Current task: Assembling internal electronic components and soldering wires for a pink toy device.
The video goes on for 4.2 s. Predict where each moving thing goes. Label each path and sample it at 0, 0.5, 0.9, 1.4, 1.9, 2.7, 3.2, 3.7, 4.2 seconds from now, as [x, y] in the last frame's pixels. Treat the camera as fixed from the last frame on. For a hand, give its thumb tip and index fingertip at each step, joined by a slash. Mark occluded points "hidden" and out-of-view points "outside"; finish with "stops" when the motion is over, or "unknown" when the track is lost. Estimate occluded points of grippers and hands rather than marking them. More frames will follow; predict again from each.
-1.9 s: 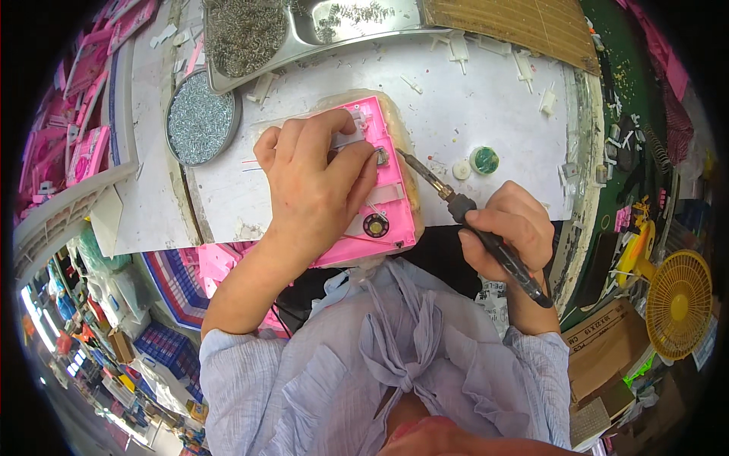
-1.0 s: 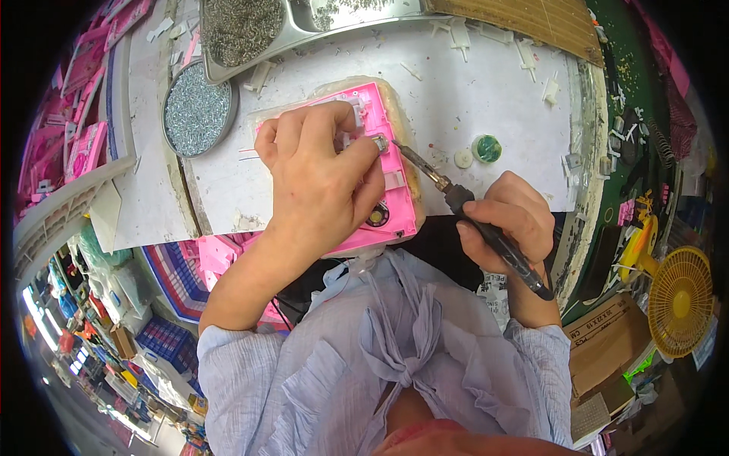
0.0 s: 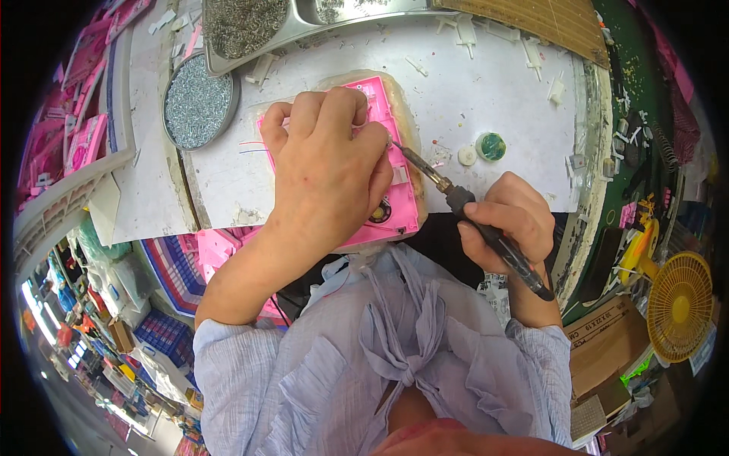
black soldering iron: [473, 213] [473, 212] [467, 213] [476, 212] [481, 211] [430, 144] [340, 93] [359, 84] [365, 90]
left hand: [377, 157]/[374, 146] [377, 160]/[369, 150] [378, 161]/[369, 150] [376, 158]/[374, 144] [379, 160]/[373, 141] [326, 135]/[320, 131] [319, 142]/[327, 138] [315, 137]/[316, 134] [319, 143]/[318, 140]
right hand: [458, 214]/[468, 205] [456, 215]/[469, 203] [451, 214]/[461, 205] [460, 213]/[473, 204] [465, 211]/[478, 201] [405, 177]/[416, 121] [319, 131]/[295, 70] [334, 129]/[326, 56] [337, 139]/[334, 60]

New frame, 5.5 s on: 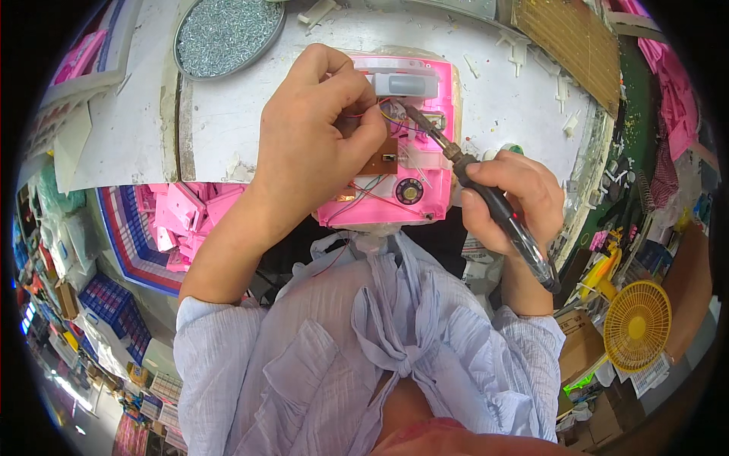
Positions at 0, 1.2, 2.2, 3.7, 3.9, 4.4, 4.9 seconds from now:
black soldering iron: [480, 185] [485, 182] [479, 172] [507, 186] [525, 188] [471, 123] [539, 200]
left hand: [372, 112]/[364, 106] [369, 109]/[364, 108] [372, 108]/[367, 104] [375, 110]/[365, 103] [388, 149]/[391, 128] [407, 150]/[404, 142] [399, 171]/[401, 163]
right hand: [459, 184]/[475, 162] [466, 184]/[475, 166] [459, 170]/[466, 148] [490, 190]/[509, 167] [507, 190]/[532, 167] [431, 155]/[461, 94] [504, 213]/[527, 177]

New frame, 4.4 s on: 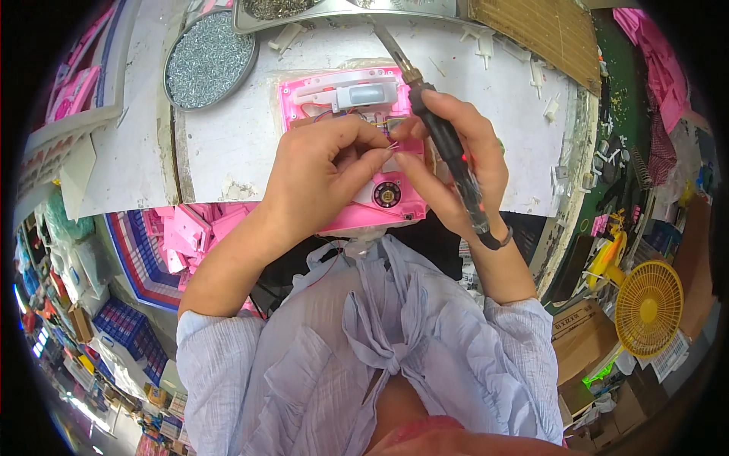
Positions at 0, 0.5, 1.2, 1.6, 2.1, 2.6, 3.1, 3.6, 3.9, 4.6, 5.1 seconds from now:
black soldering iron: [436, 121] [514, 187] [481, 228] [490, 230] [492, 232] [485, 231] [484, 228] [525, 227] [628, 255] hidden hidden
left hand: [381, 156]/[378, 148] [377, 177]/[377, 168] [377, 184]/[377, 176] [376, 183]/[376, 177] [376, 188]/[380, 179] [375, 189]/[377, 180] [380, 192]/[389, 179] [369, 191]/[386, 177] [344, 184]/[359, 173] [311, 165]/[318, 150] [344, 185]/[353, 172]
right hand: [405, 157]/[419, 94] [480, 204]/[498, 166] [460, 232]/[459, 211] [473, 232]/[477, 213] [476, 236]/[479, 216] [466, 233]/[466, 216] [464, 230]/[465, 214] [527, 234]/[534, 204] [634, 257]/[637, 250] [538, 193]/[552, 181] [390, 202]/[402, 196]

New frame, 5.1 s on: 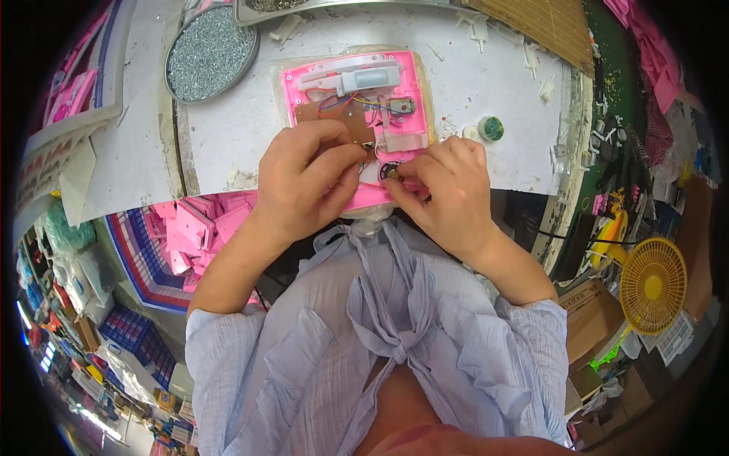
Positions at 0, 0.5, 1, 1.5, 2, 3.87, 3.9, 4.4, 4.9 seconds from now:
pink plastic back cover: hidden hidden hidden hidden hidden [456, 90] [441, 70] [385, 125] [358, 132]
left hand: [349, 168]/[358, 153] [352, 172]/[376, 152] [365, 130]/[394, 101] [372, 128]/[391, 105] [372, 134]/[398, 104] [357, 62]/outside [353, 61]/outside [351, 146]/[307, 79] [327, 158]/[290, 107]
right hand: [395, 183]/[407, 176] [401, 175]/[409, 165] [409, 108]/[431, 107] [408, 113]/[424, 105] [416, 107]/[426, 111] [599, 84]/[575, 29] [578, 39]/outside [432, 157]/[463, 94] [407, 166]/[402, 97]

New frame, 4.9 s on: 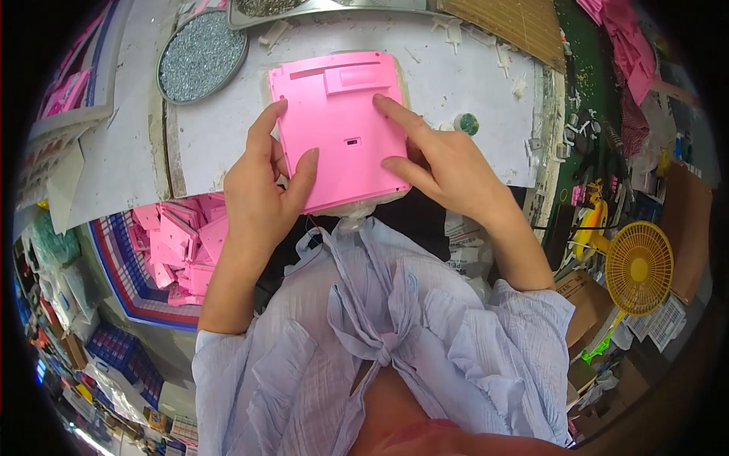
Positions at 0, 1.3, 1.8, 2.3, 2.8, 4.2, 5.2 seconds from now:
left hand: [312, 155]/[278, 105] [312, 207]/[293, 135] [201, 63]/[196, 58] [196, 55]/[190, 60] [241, 90]/[237, 90] [289, 155]/[278, 154] [270, 140]/[262, 146]
right hand: [388, 161]/[383, 95] [308, 191]/[275, 158] [264, 79]/[251, 68] [209, 34]/[218, 26] [394, 54]/[398, 48] [382, 170]/[375, 156] [388, 158]/[386, 145]

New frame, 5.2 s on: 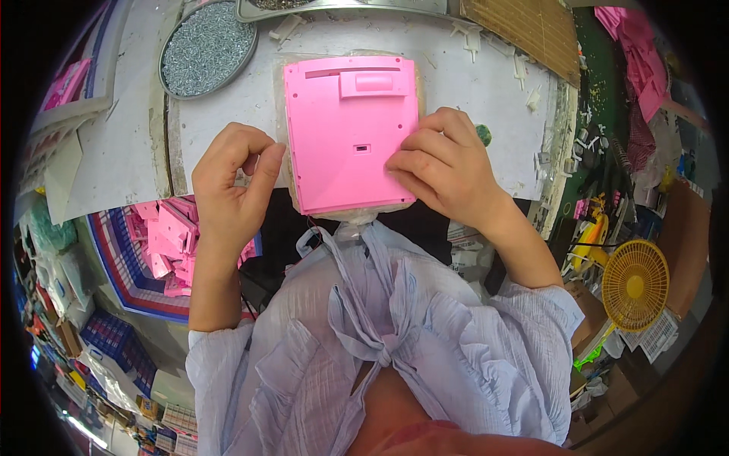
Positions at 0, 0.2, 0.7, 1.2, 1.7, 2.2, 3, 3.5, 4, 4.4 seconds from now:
gray electric screwdriver: hidden hidden hidden hidden hidden hidden hidden [596, 200] [572, 248] [564, 183]
left hand: [277, 145]/[268, 151] [273, 131]/[266, 138] [301, 94]/[284, 96] [210, 63]/[204, 64] [197, 55]/[186, 62] [249, 150]/[240, 149] [344, 181]/[344, 168] [367, 209]/[372, 194] [399, 215]/[402, 201] [215, 52]/[209, 45]
right hand: [398, 168]/[397, 155] [409, 138]/[411, 125] [410, 129]/[410, 117] [379, 61]/[387, 45] [199, 16]/[207, 12] [397, 173]/[395, 158] unknown

